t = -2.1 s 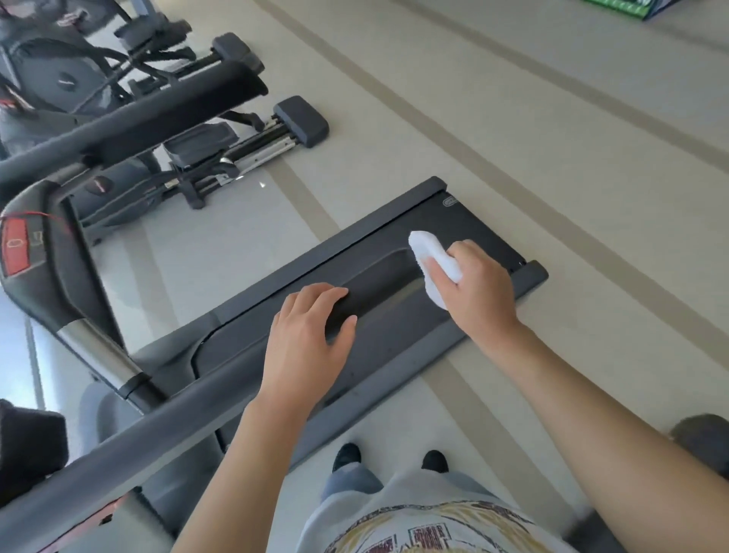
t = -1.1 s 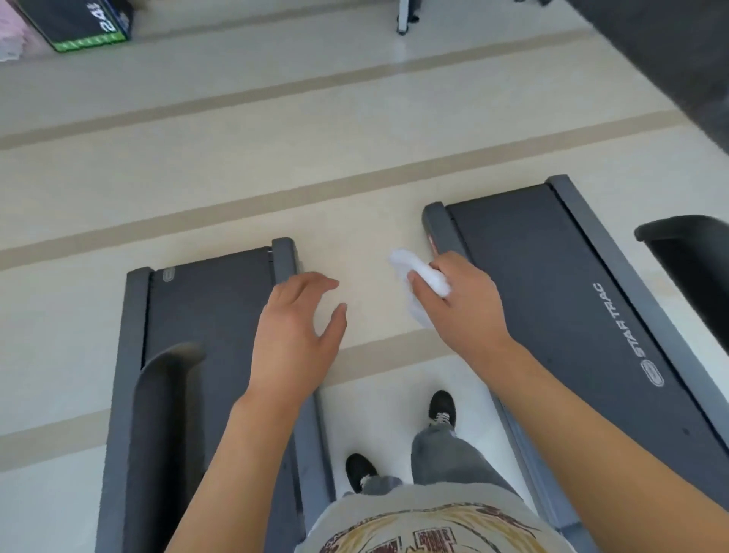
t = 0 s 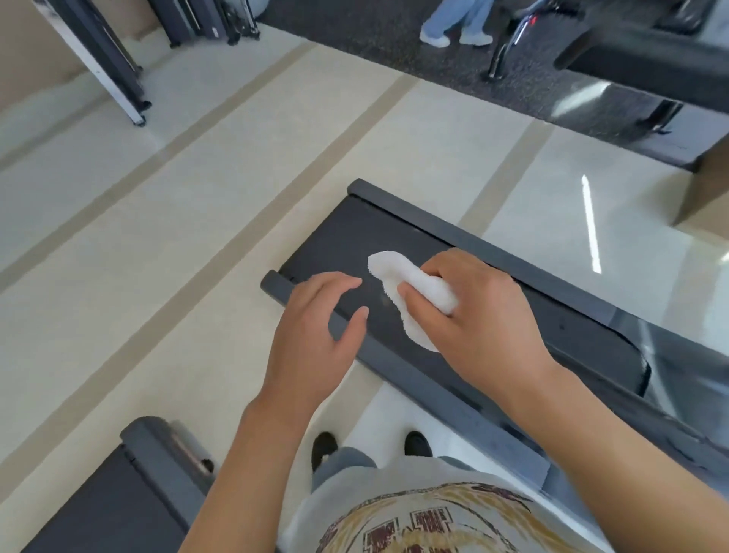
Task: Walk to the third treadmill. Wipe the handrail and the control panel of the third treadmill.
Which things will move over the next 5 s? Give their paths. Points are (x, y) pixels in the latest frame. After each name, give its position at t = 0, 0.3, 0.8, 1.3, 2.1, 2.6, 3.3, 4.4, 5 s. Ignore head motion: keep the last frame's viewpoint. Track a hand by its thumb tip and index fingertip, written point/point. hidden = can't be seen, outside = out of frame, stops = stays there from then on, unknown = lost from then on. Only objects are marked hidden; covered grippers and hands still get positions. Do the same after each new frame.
white cleaning cloth: (410, 291) (460, 270) (442, 283) (371, 263) (381, 266) (413, 280) (544, 337) (471, 285) (566, 356)
left hand: (359, 311)/(358, 284) (398, 286)/(405, 259) (398, 303)/(414, 269) (371, 292)/(376, 278) (381, 285)/(390, 254) (410, 300)/(428, 263) (475, 326)/(476, 298) (450, 316)/(460, 289) (448, 270)/(455, 285)
right hand: (411, 282)/(428, 306) (462, 260)/(469, 275) (445, 281)/(452, 299) (381, 275)/(373, 272) (377, 263)/(383, 262) (415, 263)/(419, 269) (566, 316)/(564, 355) (475, 285)/(480, 304) (563, 328)/(582, 353)

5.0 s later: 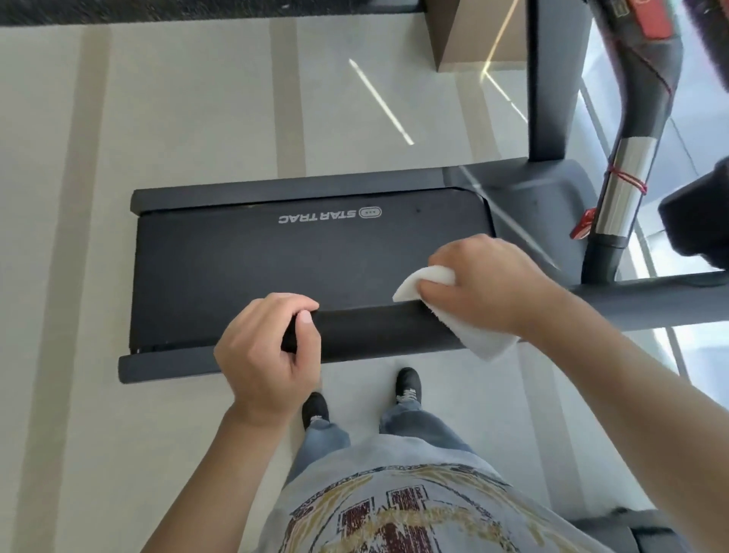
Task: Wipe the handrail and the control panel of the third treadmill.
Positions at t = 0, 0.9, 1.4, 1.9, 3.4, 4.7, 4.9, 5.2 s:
white cleaning cloth: (447, 304) (393, 309) (268, 314) (507, 309) (528, 307) (628, 299) (551, 340) (453, 356)
left hand: (289, 305)/(308, 307) (281, 308)/(298, 307) (250, 322)/(265, 316) (320, 339)/(337, 322) (456, 289)/(449, 317) (508, 319)/(492, 314) (507, 318)/(502, 306) (498, 307)/(499, 296)
right hand: (428, 278)/(456, 292) (376, 280)/(400, 298) (269, 314)/(292, 326) (516, 303)/(532, 316) (520, 287)/(550, 298) (639, 296)/(645, 311) (554, 342)/(554, 356) (460, 355)/(452, 365)

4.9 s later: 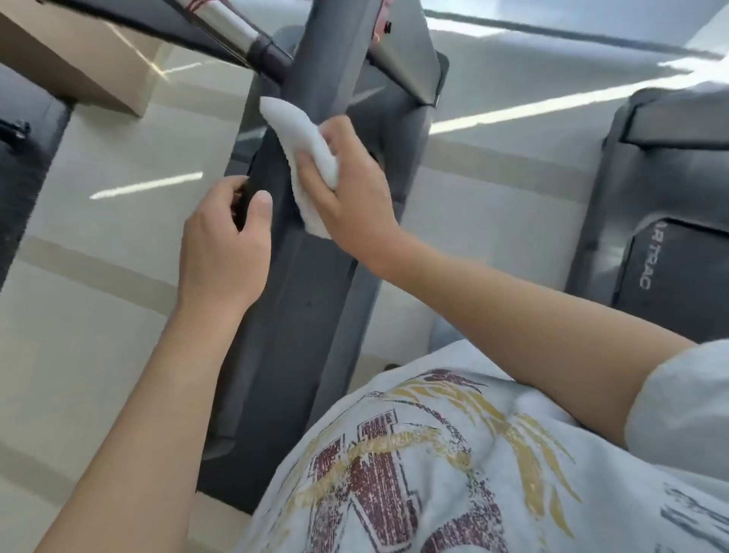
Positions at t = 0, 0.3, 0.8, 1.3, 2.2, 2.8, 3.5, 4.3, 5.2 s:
white cleaning cloth: (304, 157) (289, 256) (287, 244) (324, 136) (310, 4) outside outside outside (183, 296)
left hand: (258, 190)/(260, 187) (254, 192)/(257, 184) (256, 193)/(266, 194) (253, 186)/(262, 186) (275, 89)/(275, 94) (274, 100)/(272, 100) (300, 48)/(294, 45) (294, 96)/(277, 88) (192, 348)/(189, 338)
right hand: (305, 156)/(324, 160) (290, 248)/(299, 260) (295, 226)/(304, 250) (334, 116)/(343, 142) (298, 5)/(321, 0) outside outside outside (182, 296)/(203, 276)

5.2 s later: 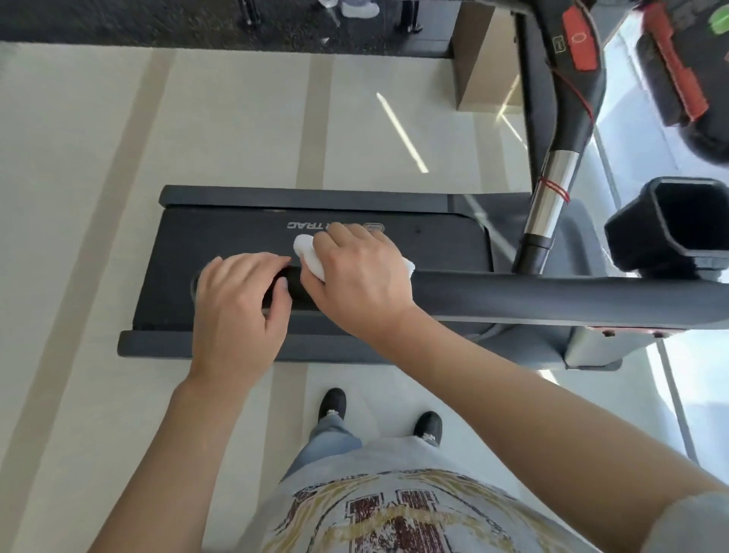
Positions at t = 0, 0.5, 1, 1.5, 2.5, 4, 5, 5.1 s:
white cleaning cloth: (316, 255) (280, 267) (540, 273) outside outside outside (681, 183) (669, 187)
left hand: (277, 278)/(284, 267) (243, 264)/(254, 275) (470, 285)/(477, 272) (663, 301)/(663, 278) (679, 290)/(659, 272) (679, 261)/(660, 289) (628, 260)/(615, 286) (634, 260)/(612, 288)
right hand: (315, 255)/(335, 264) (266, 249)/(292, 261) (539, 266)/(565, 285) outside outside outside (692, 156)/(702, 181) (670, 152)/(684, 173)

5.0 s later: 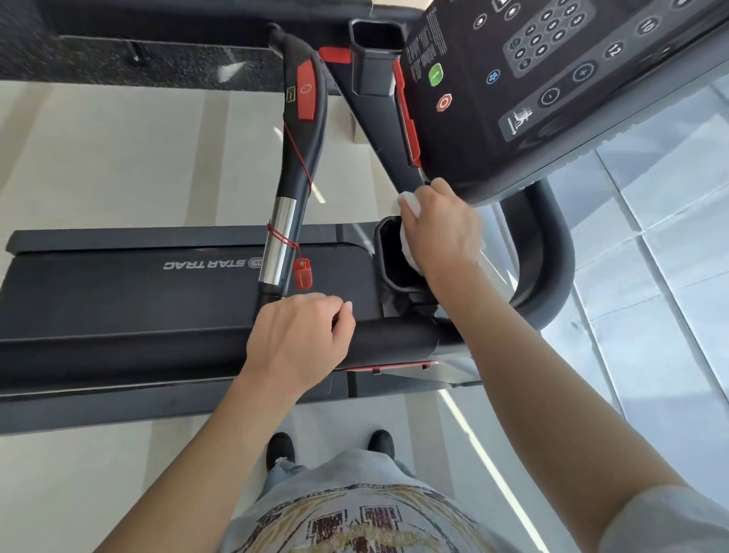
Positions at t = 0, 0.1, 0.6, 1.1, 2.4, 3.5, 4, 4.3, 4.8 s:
white cleaning cloth: (409, 221) (401, 225) (369, 277) (446, 241) (270, 269) (251, 281) (241, 302) (246, 246) (239, 297)
left hand: (342, 302)/(322, 332) (345, 303)/(322, 333) (340, 305)/(319, 334) (337, 302)/(321, 330) (215, 300)/(226, 302) (213, 287)/(207, 303) (192, 303)/(195, 324) (189, 303)/(192, 327) (193, 303)/(189, 329)
right hand: (410, 196)/(425, 219) (393, 193)/(411, 211) (360, 272)/(388, 279) (445, 226)/(462, 241) (259, 267)/(277, 255) (246, 278)/(261, 273) (249, 294)/(254, 288) (240, 232)/(253, 233) (238, 288)/(254, 288)

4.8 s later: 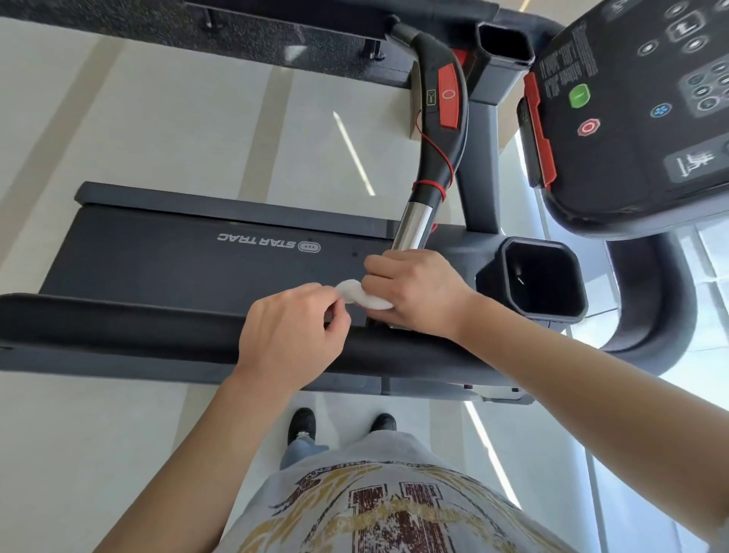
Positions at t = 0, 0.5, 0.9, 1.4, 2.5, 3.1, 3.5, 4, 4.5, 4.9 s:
white cleaning cloth: (366, 296) (393, 288) (475, 153) (416, 179) (436, 150) (469, 260) (445, 334) (356, 327) (170, 314) (11, 300)
left hand: (332, 298)/(322, 322) (360, 253)/(371, 253) (393, 241)/(403, 228) (401, 248)/(404, 225) (408, 248)/(405, 228) (401, 259)/(402, 239) (370, 301)/(376, 288) (293, 331)/(300, 318) (66, 335)/(87, 303) outside
right hand: (364, 288)/(382, 291) (384, 289)/(398, 284) (465, 136)/(485, 142) (410, 171)/(429, 180) (428, 125)/(449, 147) (448, 246)/(463, 247) (440, 323)/(449, 332) (349, 321)/(375, 328) (172, 312)/(195, 320) (17, 298)/(36, 304)

